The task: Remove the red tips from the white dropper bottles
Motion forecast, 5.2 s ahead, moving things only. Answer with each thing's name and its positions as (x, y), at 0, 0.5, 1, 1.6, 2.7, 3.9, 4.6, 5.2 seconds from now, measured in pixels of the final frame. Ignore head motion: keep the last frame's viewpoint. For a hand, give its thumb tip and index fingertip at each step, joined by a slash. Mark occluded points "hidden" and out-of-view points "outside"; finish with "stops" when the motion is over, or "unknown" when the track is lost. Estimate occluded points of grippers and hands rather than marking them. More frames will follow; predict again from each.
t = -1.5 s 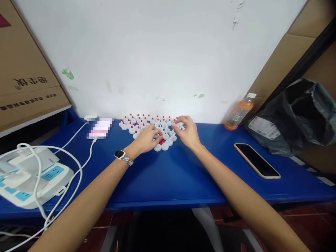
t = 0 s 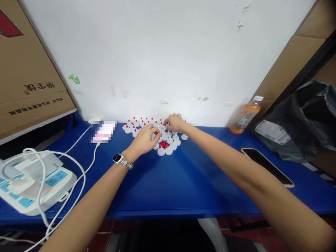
white dropper cap: hidden hidden (170, 120) (171, 122) (169, 132) (169, 132) (174, 126) (167, 126)
left hand: (161, 134)/(160, 138) (161, 133)/(159, 137) (158, 131)/(159, 135) (161, 130)/(161, 133) (167, 127)/(163, 136) (170, 127)/(164, 137) (167, 137)/(167, 139) (157, 133)/(156, 138)
right hand: (167, 128)/(165, 126) (172, 126)/(169, 126) (169, 122)/(168, 119) (173, 119)/(170, 118) (171, 134)/(165, 132) (172, 135)/(164, 133) (174, 123)/(173, 123) (165, 125)/(165, 126)

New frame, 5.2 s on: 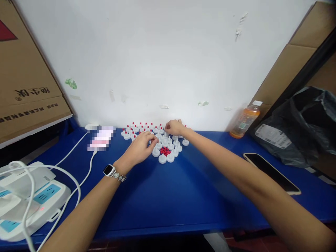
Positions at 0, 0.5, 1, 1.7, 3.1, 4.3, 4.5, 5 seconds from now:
white dropper cap: hidden (161, 129) (174, 144) (179, 137) hidden hidden hidden hidden
white dropper cap: hidden hidden hidden hidden (159, 126) (171, 138) (175, 140) (175, 138)
left hand: (159, 140)/(157, 145) (159, 139)/(159, 144) (169, 144)/(166, 146) (167, 148)/(167, 147) (156, 141)/(155, 145) (168, 134)/(165, 145) (173, 140)/(169, 145) (174, 133)/(171, 144)
right hand: (166, 130)/(166, 131) (162, 126)/(162, 127) (172, 147)/(169, 143) (178, 138)/(175, 136) (159, 123)/(159, 123) (173, 140)/(167, 138) (173, 142)/(172, 134) (176, 141)/(169, 136)

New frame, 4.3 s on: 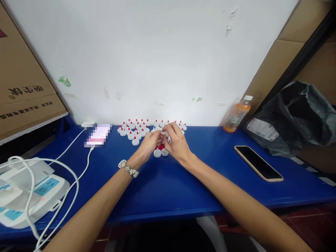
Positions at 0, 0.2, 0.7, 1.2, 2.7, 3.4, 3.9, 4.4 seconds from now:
white dropper cap: (164, 133) (168, 135) (168, 133) (168, 138) (163, 130) (161, 125) hidden hidden
left hand: (162, 130)/(158, 139) (165, 135)/(162, 140) (167, 128)/(165, 139) (164, 138)/(162, 143) (159, 143)/(157, 149) (157, 139)/(156, 146) stops
right hand: (166, 135)/(160, 133) (166, 137)/(164, 129) (168, 135)/(162, 131) (164, 142)/(164, 130) (165, 131)/(162, 132) (160, 122)/(160, 123) (157, 121)/(160, 120) (158, 117)/(159, 117)

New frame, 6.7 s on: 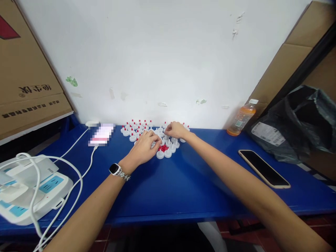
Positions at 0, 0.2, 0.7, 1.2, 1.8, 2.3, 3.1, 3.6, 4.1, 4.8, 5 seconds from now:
white dropper cap: (165, 126) (165, 126) (164, 125) (173, 132) (171, 135) (165, 135) (169, 133) (171, 134) stops
left hand: (161, 141)/(161, 145) (159, 140)/(160, 144) (160, 138)/(159, 143) (164, 138)/(163, 138) (167, 133)/(166, 141) (165, 134)/(157, 140) (166, 128)/(163, 140) (168, 134)/(164, 140) (168, 129)/(161, 141) (167, 130)/(162, 141) (169, 133)/(162, 142)
right hand: (166, 133)/(166, 134) (167, 123)/(169, 124) (166, 122)/(167, 121) (171, 132)/(170, 130) (171, 137)/(166, 134) (168, 135)/(161, 135) (171, 134)/(165, 132) (169, 136)/(165, 131) stops

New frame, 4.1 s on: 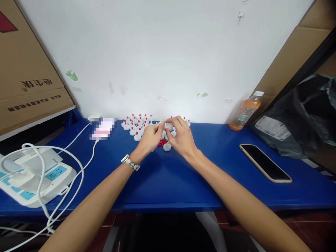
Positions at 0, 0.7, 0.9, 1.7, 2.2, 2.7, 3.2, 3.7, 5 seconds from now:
white dropper cap: (169, 126) (169, 126) (170, 128) (166, 127) (169, 131) (167, 128) (170, 132) (181, 129) (176, 127)
left hand: (166, 122)/(159, 135) (165, 123)/(160, 134) (167, 126)/(160, 135) (164, 126)/(156, 132) (166, 130)/(164, 136) (165, 128)/(157, 133) (168, 134)/(164, 139) (164, 133)/(164, 136) (155, 144)/(156, 146)
right hand: (168, 128)/(164, 124) (168, 130)/(164, 124) (168, 130)/(164, 122) (168, 130)/(160, 121) (167, 132)/(167, 120) (169, 130)/(163, 126) (168, 134)/(164, 125) (178, 129)/(178, 128) (174, 127)/(173, 128)

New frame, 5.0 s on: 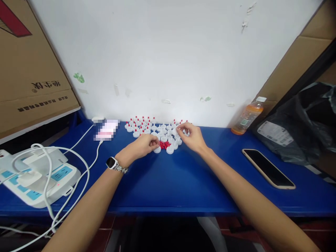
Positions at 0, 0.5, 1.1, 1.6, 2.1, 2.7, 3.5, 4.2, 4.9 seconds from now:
white dropper cap: hidden hidden hidden (176, 125) (177, 130) (188, 127) (158, 123) hidden hidden
white dropper cap: hidden hidden hidden hidden hidden hidden hidden (153, 123) (175, 136)
left hand: (159, 147)/(159, 149) (159, 146)/(158, 148) (163, 133)/(158, 140) (161, 130)/(158, 135) (175, 127)/(169, 131) (165, 125)/(161, 133) (155, 133)/(153, 136) (151, 132)/(151, 136) (172, 136)/(171, 139)
right hand: (178, 131)/(177, 132) (163, 150)/(160, 146) (173, 122)/(175, 122) (175, 124)/(176, 124) (173, 132)/(172, 130) (186, 126)/(186, 124) (159, 122)/(158, 122) (155, 119)/(156, 117) (173, 139)/(171, 133)

